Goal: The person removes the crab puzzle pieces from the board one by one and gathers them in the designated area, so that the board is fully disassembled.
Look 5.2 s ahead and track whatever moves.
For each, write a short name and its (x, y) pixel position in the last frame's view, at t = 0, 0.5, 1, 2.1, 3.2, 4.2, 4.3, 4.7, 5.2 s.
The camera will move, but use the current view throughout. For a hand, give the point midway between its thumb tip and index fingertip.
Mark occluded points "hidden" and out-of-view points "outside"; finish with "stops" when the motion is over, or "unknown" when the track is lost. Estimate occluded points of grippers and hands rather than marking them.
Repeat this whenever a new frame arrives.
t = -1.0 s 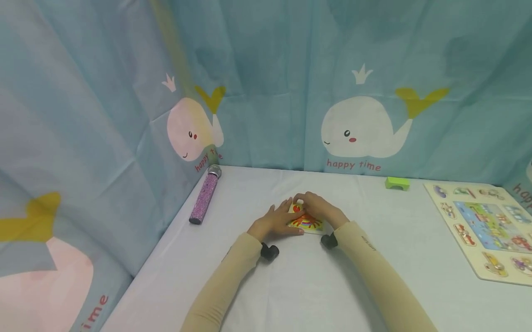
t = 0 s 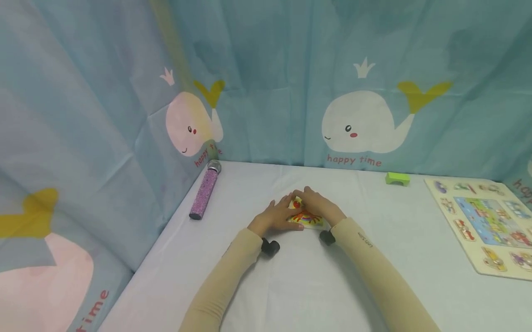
red claw corner puzzle piece: (297, 203) (297, 201) (331, 196) (343, 202) stops
yellow crab-eyes puzzle piece: (308, 204) (308, 204) (308, 204) (308, 204) (308, 201) (309, 196) (322, 189) (363, 196) (362, 202)
right hand: (291, 203) (295, 198) (331, 192) (338, 196) (299, 204) (308, 193) (320, 188) (359, 193) (361, 200)

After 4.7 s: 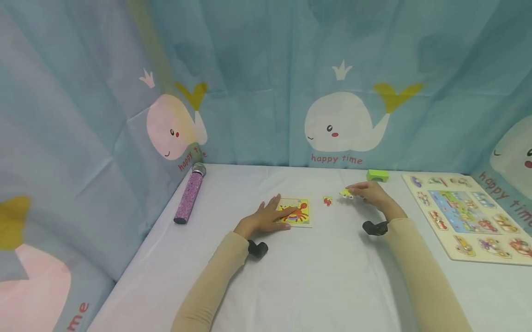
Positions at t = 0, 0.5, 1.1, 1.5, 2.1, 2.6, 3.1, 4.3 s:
yellow claw corner puzzle piece: (304, 204) (304, 204) (304, 204) (303, 204) (303, 202) (314, 195) (369, 202) hidden
right hand: (342, 190) (344, 197) (331, 192) (296, 204) (296, 204) (313, 191) (368, 197) (337, 193)

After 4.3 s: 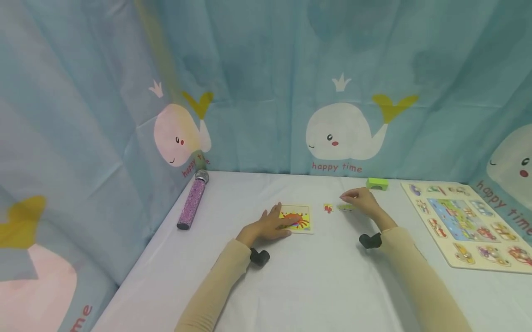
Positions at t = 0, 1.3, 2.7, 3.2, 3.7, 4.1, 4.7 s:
red and yellow puzzle piece: hidden (287, 216) (300, 198) (333, 214) (331, 219) stops
right hand: (338, 200) (283, 216) (299, 199) (334, 212) (329, 218) (323, 215) (290, 212)

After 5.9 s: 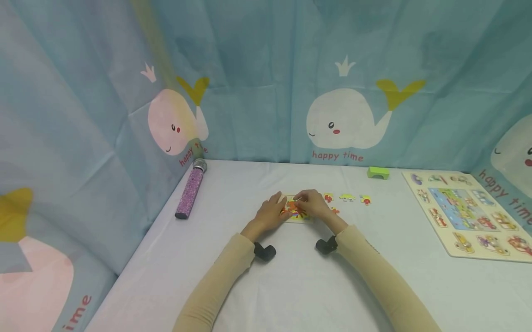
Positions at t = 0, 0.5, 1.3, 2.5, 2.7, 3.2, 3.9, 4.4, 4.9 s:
orange crab-body puzzle piece: (293, 206) (310, 199) (351, 211) stops
right hand: (291, 202) (310, 197) (351, 209) (297, 207) (296, 208) (296, 208) (298, 208) stops

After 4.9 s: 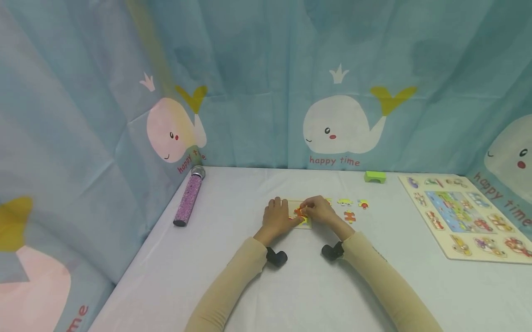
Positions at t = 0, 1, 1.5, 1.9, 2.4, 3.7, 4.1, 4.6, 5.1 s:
orange and yellow puzzle piece: (301, 211) (354, 213) (369, 218) (369, 218) hidden (369, 219) stops
striped crab-legs corner puzzle piece: hidden hidden (282, 219) (282, 219) (282, 219) (282, 217) (282, 217) (298, 212) (327, 223)
left hand: (289, 215) (288, 213) (281, 214) stops
right hand: (298, 210) (353, 208) (368, 214) (369, 215) (341, 209) (280, 216) (280, 217) (294, 213) (325, 222)

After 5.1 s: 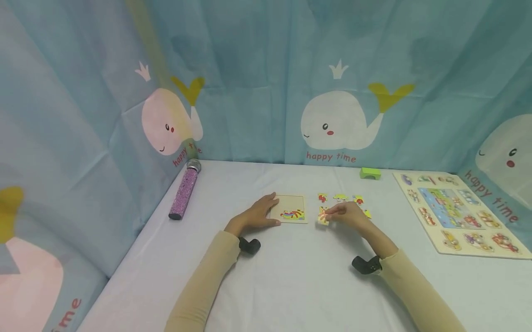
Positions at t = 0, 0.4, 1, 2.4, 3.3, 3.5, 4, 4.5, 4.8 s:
purple and yellow puzzle piece: (288, 215) (288, 215) (288, 215) (287, 214) (288, 215) (290, 212) (315, 213) (348, 228) (349, 228)
right hand: (321, 217) (325, 224) (317, 217) (282, 217) (286, 213) (288, 211) (315, 212) (346, 224) (347, 225)

